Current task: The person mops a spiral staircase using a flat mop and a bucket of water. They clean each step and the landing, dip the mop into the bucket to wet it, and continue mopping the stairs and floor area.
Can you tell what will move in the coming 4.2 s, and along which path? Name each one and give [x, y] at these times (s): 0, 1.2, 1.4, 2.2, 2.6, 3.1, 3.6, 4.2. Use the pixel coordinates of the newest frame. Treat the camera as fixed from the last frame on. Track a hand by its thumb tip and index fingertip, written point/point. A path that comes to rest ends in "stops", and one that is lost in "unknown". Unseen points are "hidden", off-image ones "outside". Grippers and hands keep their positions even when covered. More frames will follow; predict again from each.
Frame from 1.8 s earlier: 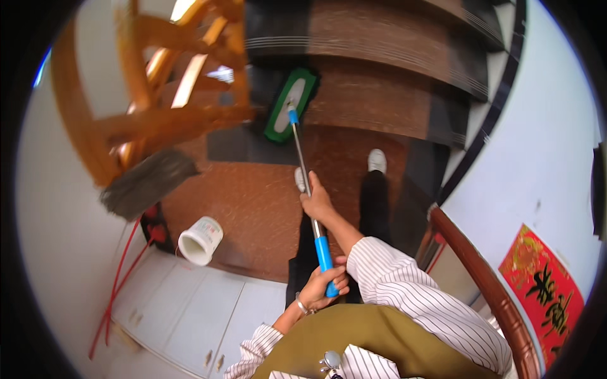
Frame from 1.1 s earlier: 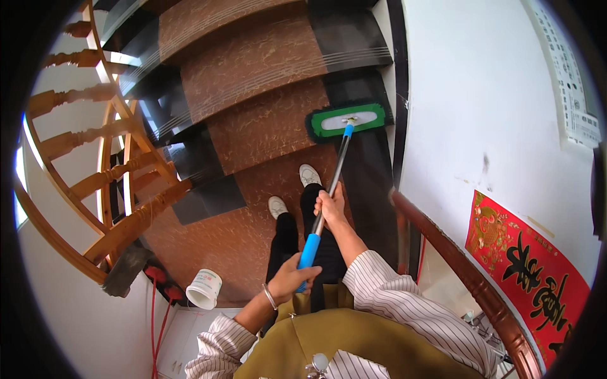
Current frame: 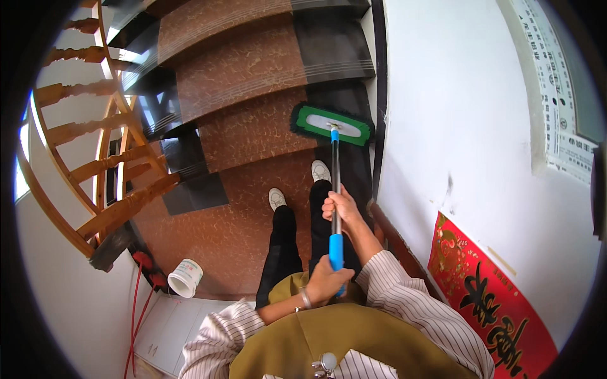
green flat mop with blue-grip metal handle: [335, 135] [290, 79] [297, 62] [139, 105] [130, 129] [202, 104] [216, 92] [122, 131]
left hand: [352, 272]/[340, 264] [299, 286]/[294, 265] [324, 228]/[319, 214] [140, 223]/[145, 208] [146, 241]/[152, 228] [188, 270]/[189, 246] [186, 252]/[195, 229] [139, 243]/[146, 230]
right hand: [327, 194]/[332, 186] [280, 178]/[286, 161] [302, 136]/[309, 123] [164, 160]/[175, 140] [160, 187]/[166, 164] [203, 195]/[222, 171] [220, 175]/[240, 153] [149, 191]/[154, 165]

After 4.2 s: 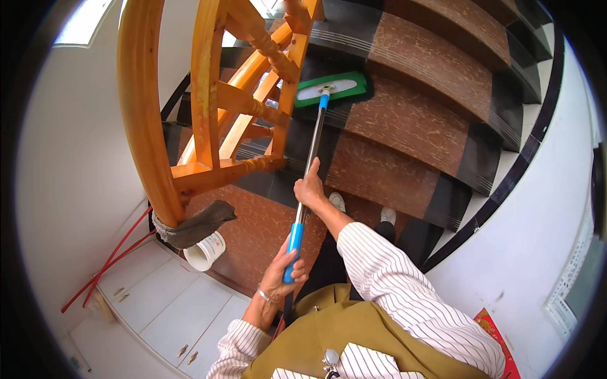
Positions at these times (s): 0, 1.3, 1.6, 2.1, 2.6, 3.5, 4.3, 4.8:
green flat mop with blue-grip metal handle: [324, 100] [329, 120] [357, 112] [488, 156] [506, 195] [502, 227] [483, 247] [414, 221]
left hand: [295, 254]/[295, 235] [277, 273]/[278, 253] [314, 268]/[308, 246] [451, 267]/[442, 246] [463, 300]/[459, 277] [452, 318]/[447, 294] [470, 284]/[471, 288] [358, 308]/[373, 304]
right hand: [299, 184]/[322, 161] [292, 202]/[314, 184] [313, 192]/[333, 177] [447, 201]/[457, 193] [463, 235]/[468, 226] [457, 247]/[451, 241] [453, 247]/[450, 250] [360, 241]/[369, 238]

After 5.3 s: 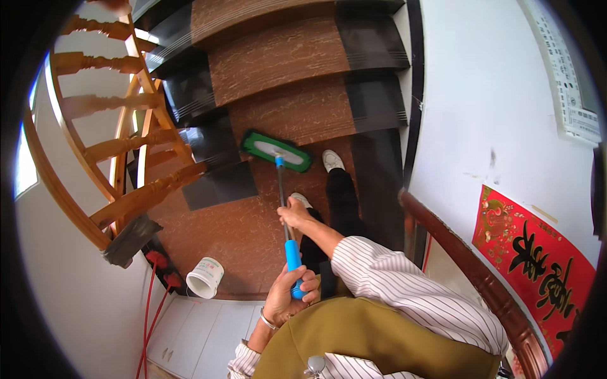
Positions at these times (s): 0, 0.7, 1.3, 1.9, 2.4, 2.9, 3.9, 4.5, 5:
green flat mop with blue-grip metal handle: [280, 162] [417, 102] [417, 99] [414, 141] [394, 220] [398, 209] [337, 187] [257, 207] [236, 214]
left hand: [304, 269]/[302, 264] [406, 170]/[402, 176] [401, 165]/[396, 164] [401, 213]/[394, 213] [369, 291]/[366, 287] [379, 265]/[377, 262] [317, 274]/[321, 266] [303, 285]/[305, 278] [268, 279]/[272, 279]
right hand: [282, 208]/[285, 207] [388, 137]/[390, 139] [384, 133]/[386, 136] [386, 174]/[388, 176] [367, 239]/[367, 241] [374, 229]/[377, 230] [327, 232]/[339, 221] [291, 247]/[294, 231] [275, 242]/[277, 223]

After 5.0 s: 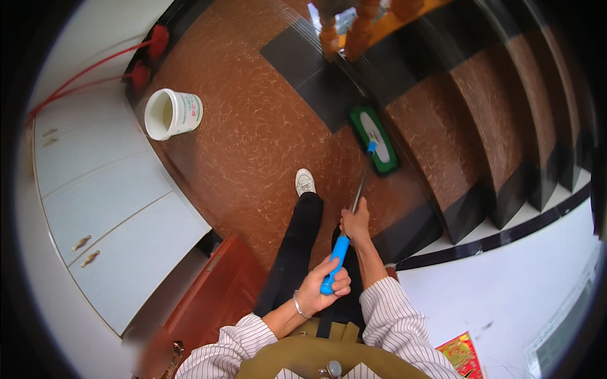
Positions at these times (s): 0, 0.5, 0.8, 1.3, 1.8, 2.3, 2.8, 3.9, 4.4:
green flat mop with blue-grip metal handle: [372, 147] [308, 87] [295, 77] [333, 139] [268, 128] [210, 133] [352, 180] [387, 288] [358, 307]
left hand: [336, 257]/[337, 260] [273, 186]/[283, 192] [280, 181]/[289, 190] [316, 263]/[322, 272] [221, 233]/[234, 226] [230, 222]/[234, 218] [326, 296]/[322, 276] [316, 316]/[325, 295] [297, 325]/[307, 305]
right hand: [344, 209]/[361, 195] [300, 149]/[319, 133] [298, 142]/[315, 125] [327, 219]/[344, 203] [254, 194]/[269, 182] [226, 188]/[234, 176] [329, 239]/[344, 227] [340, 282]/[343, 278] [321, 296]/[323, 294]

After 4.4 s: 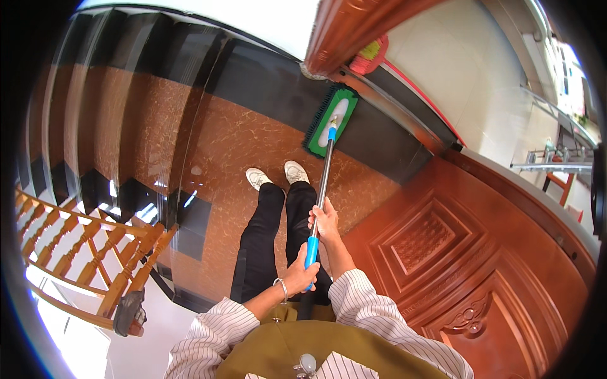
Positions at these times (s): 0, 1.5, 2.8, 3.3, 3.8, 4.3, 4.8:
green flat mop with blue-grip metal handle: [332, 134] [299, 195] [293, 302] [295, 301] [329, 282] [371, 237] [397, 228]
copper-brown paneled door: [465, 284] [465, 284] [438, 295] [474, 261] [469, 136] [448, 81] [485, 90]
left hand: [318, 266]/[304, 244] [228, 291]/[227, 265] [368, 353]/[376, 353] [314, 346]/[334, 350] [331, 293]/[335, 270] [326, 186]/[328, 146] [392, 269]/[389, 274]
right hand: [315, 206]/[317, 200] [241, 227]/[259, 222] [261, 304]/[263, 303] [262, 306]/[265, 305] [282, 306]/[290, 299] [335, 263]/[333, 262] [351, 216]/[347, 219]

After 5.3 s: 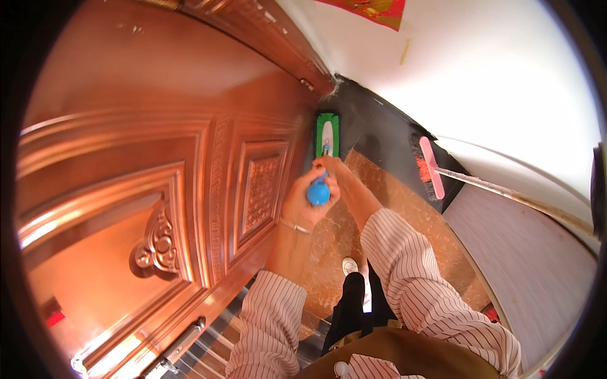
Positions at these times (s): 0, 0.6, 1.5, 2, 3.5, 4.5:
green flat mop with blue-grip metal handle: [326, 148] [365, 130] [405, 194] [417, 172] [461, 230] [432, 289]
pink broom with wooden handle: [503, 192] [503, 192] [503, 192] [552, 167] [436, 159] [518, 129]
left hand: [322, 170]/[326, 167] [410, 200]/[398, 191] [522, 205]/[533, 172] [575, 222]/[571, 223] [465, 85]/[450, 99] [557, 166]/[546, 132]
right hand: [314, 165]/[314, 172] [386, 169]/[387, 175] [399, 199]/[398, 205] [409, 204]/[409, 207] [429, 255]/[428, 254] [407, 302]/[406, 299]

